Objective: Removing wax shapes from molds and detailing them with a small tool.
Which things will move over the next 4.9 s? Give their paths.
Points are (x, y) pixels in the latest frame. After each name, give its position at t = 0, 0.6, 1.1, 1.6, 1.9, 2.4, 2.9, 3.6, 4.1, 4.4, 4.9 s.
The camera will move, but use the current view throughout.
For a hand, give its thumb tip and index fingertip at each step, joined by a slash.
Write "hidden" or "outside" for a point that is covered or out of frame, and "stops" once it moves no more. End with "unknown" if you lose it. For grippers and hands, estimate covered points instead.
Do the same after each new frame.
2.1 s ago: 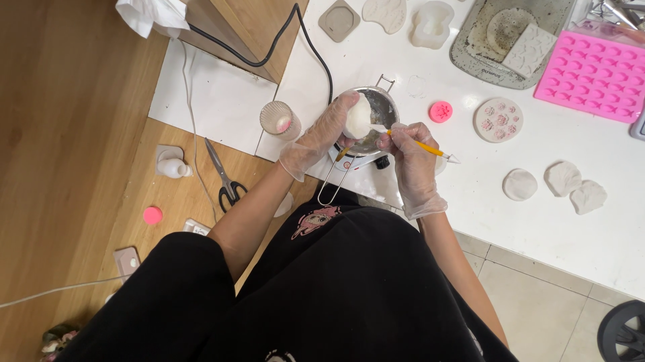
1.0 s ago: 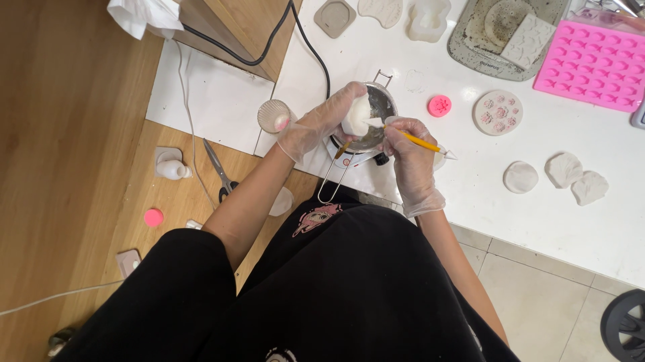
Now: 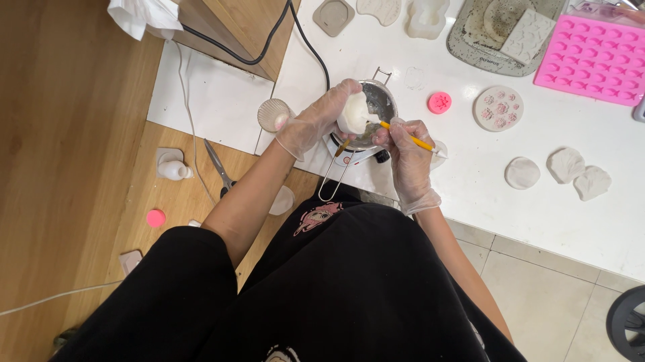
yellow-handled sculpting tool: (409, 137) (404, 140) (404, 138) (405, 137) (404, 137) (405, 134) (411, 127) (413, 123) (414, 121) (416, 122) (418, 118)
left hand: (363, 85)/(366, 103) (360, 83)/(363, 104) (358, 85)/(360, 106) (354, 86)/(361, 107) (353, 86)/(363, 108) (355, 89)/(362, 113) (363, 85)/(364, 95) (366, 86)/(366, 95) (372, 92)/(370, 103) (370, 76)/(370, 88) (371, 82)/(373, 92)
right hand: (396, 125)/(399, 132) (385, 127)/(389, 134) (385, 128)/(389, 137) (385, 126)/(390, 135) (383, 126)/(389, 134) (383, 125)/(391, 131) (403, 116)/(394, 114) (409, 112)/(411, 118) (408, 110)/(412, 115) (409, 109)/(414, 114) (413, 106)/(419, 113)

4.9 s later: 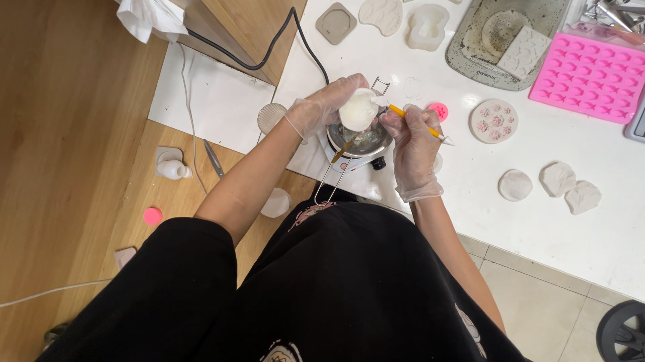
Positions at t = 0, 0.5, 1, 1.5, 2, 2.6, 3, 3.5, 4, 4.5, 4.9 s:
white round silicone mold cup: (358, 110) (356, 113) (362, 111) (362, 115) (358, 111) (356, 115) (359, 117) (360, 120) (363, 122) (361, 116) (359, 117)
yellow-handled sculpting tool: (415, 122) (415, 117) (416, 103) (412, 98) (419, 101) (405, 104) (411, 103) (401, 98) (408, 96) (414, 96) (403, 108)
left hand: (371, 85)/(372, 96) (367, 86)/(368, 98) (374, 86)/(371, 98) (377, 90)/(374, 105) (364, 85)/(370, 99) (365, 89)/(371, 102) (363, 88)/(369, 101) (375, 95)/(374, 110) (371, 93)/(372, 108) (364, 85)/(371, 101) (372, 89)/(381, 104)
right hand: (411, 109)/(416, 117) (409, 105)/(415, 111) (401, 97)/(407, 100) (393, 97)/(402, 100) (401, 94)/(408, 101) (385, 101)/(394, 106) (394, 98)/(404, 103) (382, 96)/(395, 99) (385, 97)/(398, 103) (387, 97)/(400, 104) (381, 110)/(389, 112)

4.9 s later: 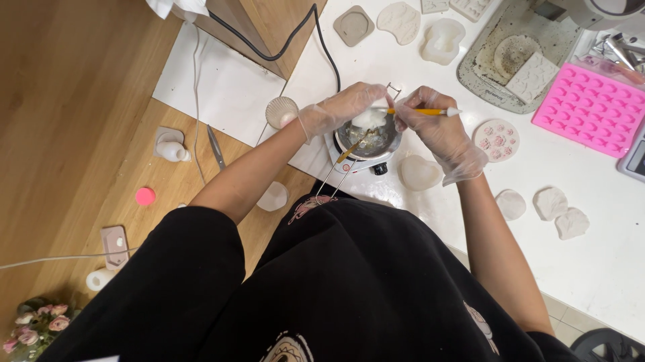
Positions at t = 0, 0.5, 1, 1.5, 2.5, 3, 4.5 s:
yellow-handled sculpting tool: (417, 111) (424, 99) (425, 100) (421, 104) (422, 113) (423, 122) (372, 162)
left hand: (388, 89)/(393, 106) (385, 82)/(392, 99) (394, 84)/(395, 99) (391, 86)/(394, 100) (373, 76)/(386, 97) (378, 87)/(395, 95) (358, 85)/(374, 90)
right hand: (395, 111)/(402, 114) (405, 98)/(414, 105) (403, 98)/(412, 104) (402, 104)/(408, 108) (402, 113)/(408, 114) (406, 118)/(410, 120) (359, 153)/(358, 156)

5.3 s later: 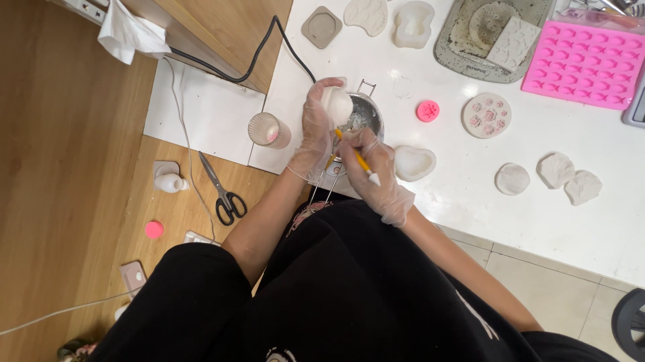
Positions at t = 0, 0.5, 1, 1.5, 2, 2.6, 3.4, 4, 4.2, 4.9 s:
yellow-handled sculpting tool: (354, 153) (349, 156) (353, 150) (353, 149) (376, 137) (389, 117) (385, 124) (388, 130) (388, 128) (400, 125)
left hand: (319, 85)/(337, 82) (316, 88)/(336, 85) (315, 89)/(334, 87) (321, 89)/(339, 87) (331, 83)/(349, 84) (348, 79)/(353, 91) (348, 80)/(362, 90) (348, 81)/(363, 90) (348, 78)/(364, 87) (338, 76)/(359, 87)
right hand: (340, 143)/(346, 149) (337, 146)/(340, 145) (342, 146)/(344, 148) (341, 151)/(345, 150) (359, 139)/(361, 132) (372, 125)/(379, 121) (370, 132)/(375, 132) (370, 131)/(375, 132) (372, 129)/(377, 127) (382, 126)/(390, 125)

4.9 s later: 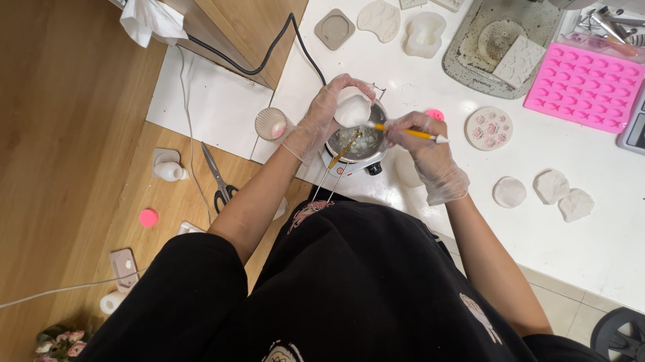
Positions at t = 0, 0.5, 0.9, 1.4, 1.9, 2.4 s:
yellow-handled sculpting tool: (406, 131) (407, 122) (396, 117) (401, 112) (399, 116) (400, 109)
right hand: (388, 131)/(396, 130) (387, 125)/(396, 124) (379, 119)/(389, 115) (383, 115)/(395, 112) (382, 123)/(393, 116) (384, 122)/(387, 110)

